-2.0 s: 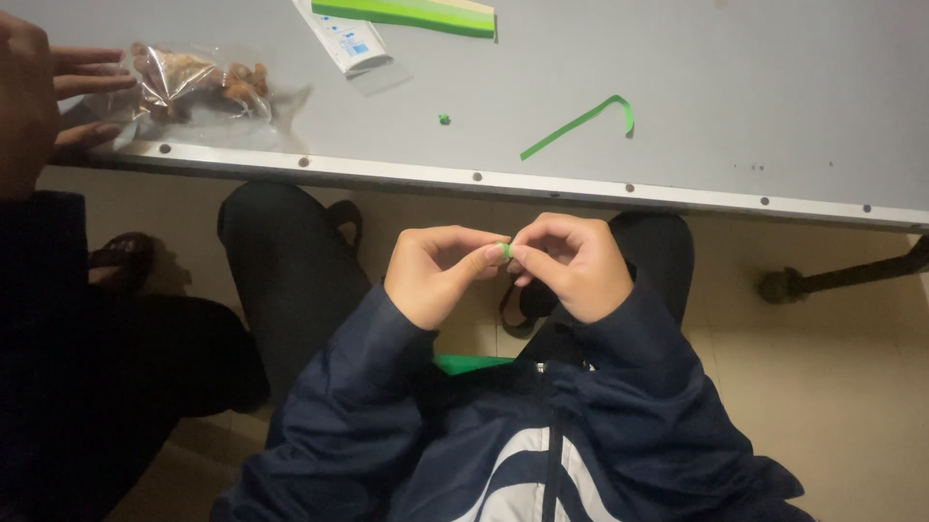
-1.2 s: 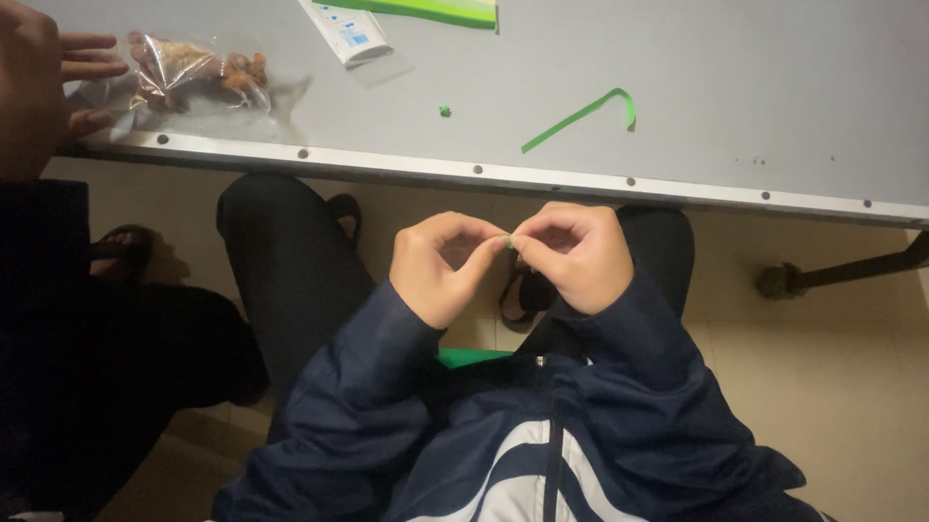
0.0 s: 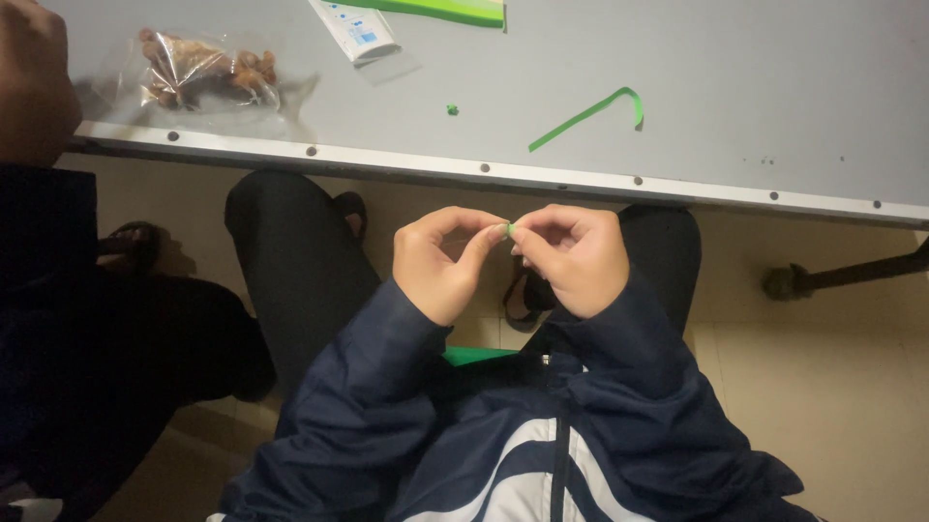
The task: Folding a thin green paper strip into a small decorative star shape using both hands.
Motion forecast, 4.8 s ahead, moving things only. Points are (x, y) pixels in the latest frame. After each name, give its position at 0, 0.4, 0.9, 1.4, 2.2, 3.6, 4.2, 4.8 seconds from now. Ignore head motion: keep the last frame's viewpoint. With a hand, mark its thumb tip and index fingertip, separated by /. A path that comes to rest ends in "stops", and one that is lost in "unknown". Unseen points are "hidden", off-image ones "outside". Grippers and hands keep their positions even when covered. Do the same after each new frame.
small folded green paper star: (509, 231) (507, 220) (173, 166) (169, 175) hidden hidden hidden hidden
thin green paper strip: (594, 109) (594, 109) (594, 109) (594, 109) (630, 102) (524, 207) (528, 209) (538, 211)
left hand: (502, 225)/(500, 222) (492, 215)/(490, 212) (172, 172)/(185, 172) (233, 226)/(243, 229) (385, 208)/(375, 196) (526, 218)/(522, 206) (531, 224)/(526, 213) (527, 232)/(526, 226)
right hand: (512, 232)/(511, 232) (514, 222)/(512, 221) (638, 167)/(645, 162) (681, 132)/(664, 116) (626, 106)/(629, 96) (544, 219)/(534, 205) (540, 227)/(542, 220) (523, 235)/(543, 210)

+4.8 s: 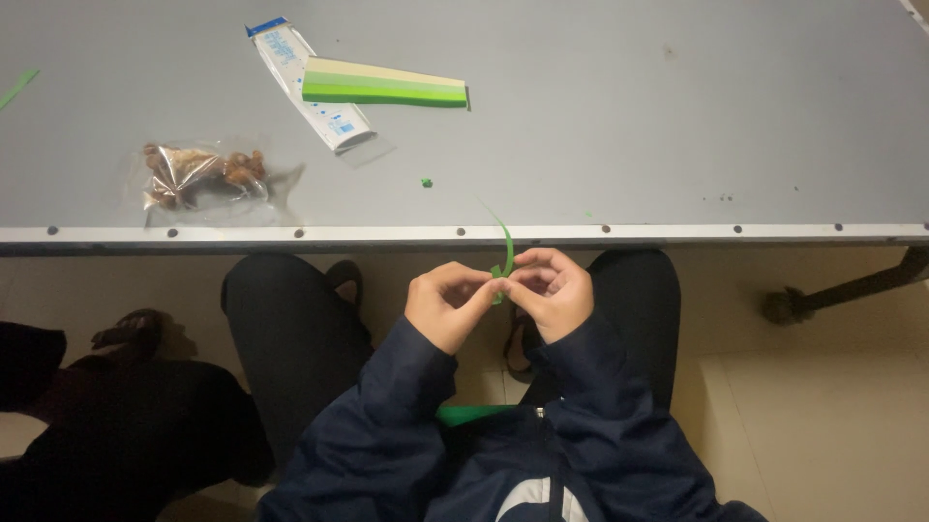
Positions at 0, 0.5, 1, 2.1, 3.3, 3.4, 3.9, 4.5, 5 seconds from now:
thin green paper strip: (508, 261) (521, 258) (522, 264) (532, 261) (540, 264) (540, 263) (513, 265) stops

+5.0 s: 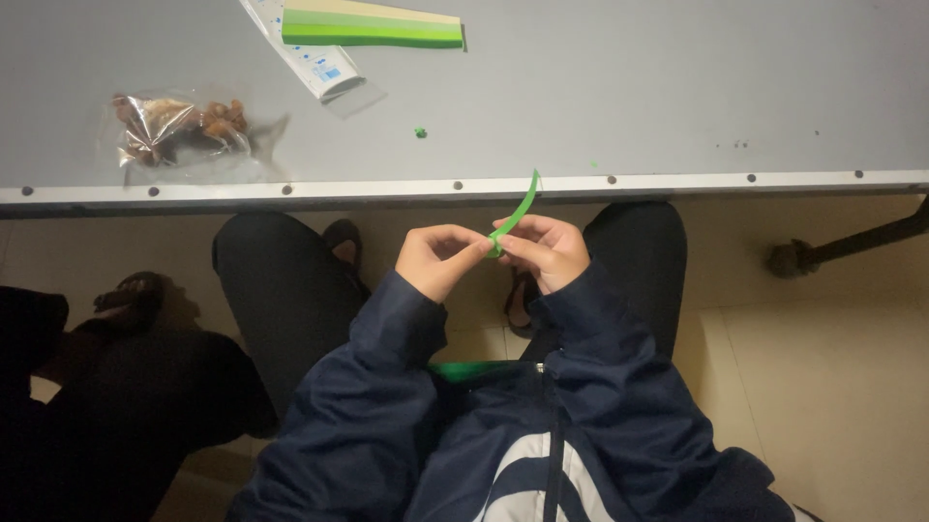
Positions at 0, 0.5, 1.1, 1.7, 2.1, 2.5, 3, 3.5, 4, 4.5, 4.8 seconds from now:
thin green paper strip: (515, 216) (516, 223) (517, 227) (517, 230) (515, 227) (511, 220) (487, 218) (475, 212) (482, 213) (528, 151) (535, 144)
left hand: (492, 244)/(491, 242) (484, 245)/(485, 245) (489, 254)/(483, 251) (484, 250)/(481, 255) (489, 248)/(484, 246) (487, 251)/(478, 254) (477, 237)/(472, 246) (472, 234)/(473, 246) (479, 240)/(476, 248) (500, 204)/(493, 207) (508, 195)/(500, 196)
right hand: (497, 241)/(499, 224) (493, 241)/(498, 233) (489, 246)/(495, 238) (482, 253)/(483, 241) (484, 249)/(490, 241) (488, 247)/(493, 245) (485, 269)/(491, 219) (488, 256)/(489, 216) (497, 231)/(490, 227) (509, 183)/(519, 182) (516, 174)/(526, 174)

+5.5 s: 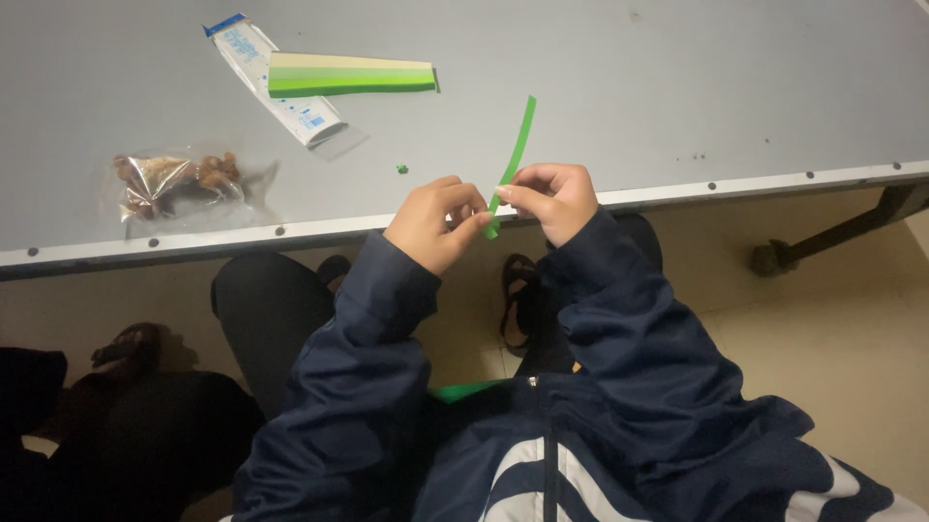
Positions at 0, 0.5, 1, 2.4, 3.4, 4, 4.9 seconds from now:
thin green paper strip: (512, 168) (521, 160) (527, 155) (509, 177) (503, 170) (480, 200) (472, 184)
right hand: (495, 190)/(504, 191) (512, 172)/(518, 174) (515, 169)/(522, 169) (490, 197)/(500, 205) (488, 192)/(497, 193) (492, 224)/(491, 206) (495, 219)/(502, 205)

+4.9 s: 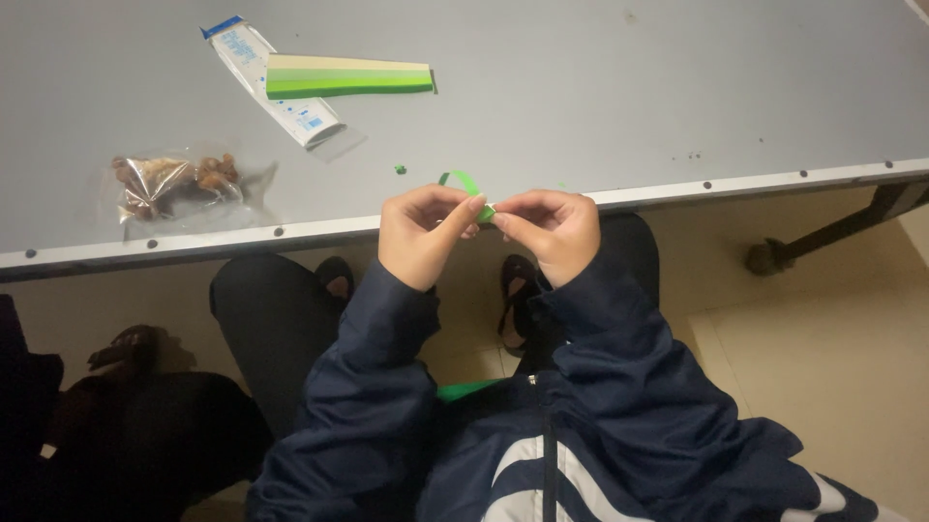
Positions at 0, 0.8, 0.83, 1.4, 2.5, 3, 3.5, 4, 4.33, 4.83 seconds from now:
thin green paper strip: (469, 184) (460, 181) (459, 179) (435, 179) (450, 192) stops
left hand: (486, 199)/(480, 200) (483, 197)/(479, 195) (484, 198)/(480, 194) (477, 195)/(476, 192) (479, 208)/(480, 203) (473, 208)/(474, 206) (470, 206)/(472, 203) (468, 206)/(470, 204) (470, 206)/(472, 207) (485, 221)/(479, 209)
right hand: (492, 218)/(499, 205) (494, 222)/(496, 210) (496, 221)/(499, 209) (496, 218)/(488, 208) (489, 230)/(484, 221) (482, 232)/(482, 219) (480, 232)/(480, 217) (483, 231)/(484, 215) (486, 231)/(485, 216) (494, 230)/(490, 219)

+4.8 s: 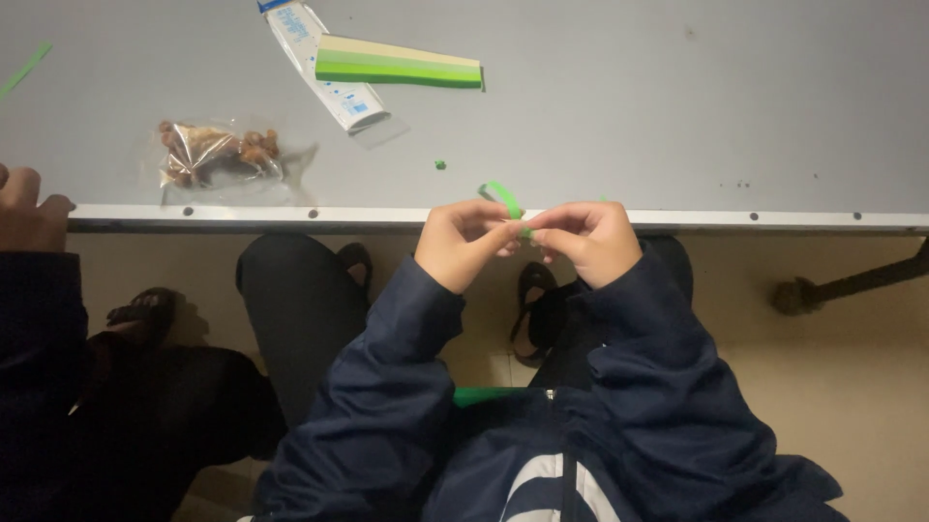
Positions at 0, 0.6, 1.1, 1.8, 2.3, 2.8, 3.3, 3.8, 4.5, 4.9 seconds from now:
small folded green paper star: hidden hidden hidden outside (194, 235) (507, 290) (518, 287) (517, 299) (522, 314) (521, 316)
thin green paper strip: (507, 197) (496, 177) (516, 143) (525, 146) stops
left hand: (526, 225)/(520, 212) (509, 230)/(489, 196) (21, 112)/(17, 117) outside (154, 205)/(187, 239) (505, 287)/(496, 272) (508, 292)/(509, 278) (509, 303)/(507, 289) (503, 317)/(511, 314) (504, 325)/(511, 320)
right hand: (532, 235)/(529, 224) (502, 206)/(509, 202) (541, 170)/(548, 165) (605, 183)/(605, 169) (563, 238)/(567, 232) (505, 301)/(514, 275) (516, 293)/(523, 277) (515, 300)/(520, 283) (524, 314)/(525, 304) (527, 317)/(524, 306)

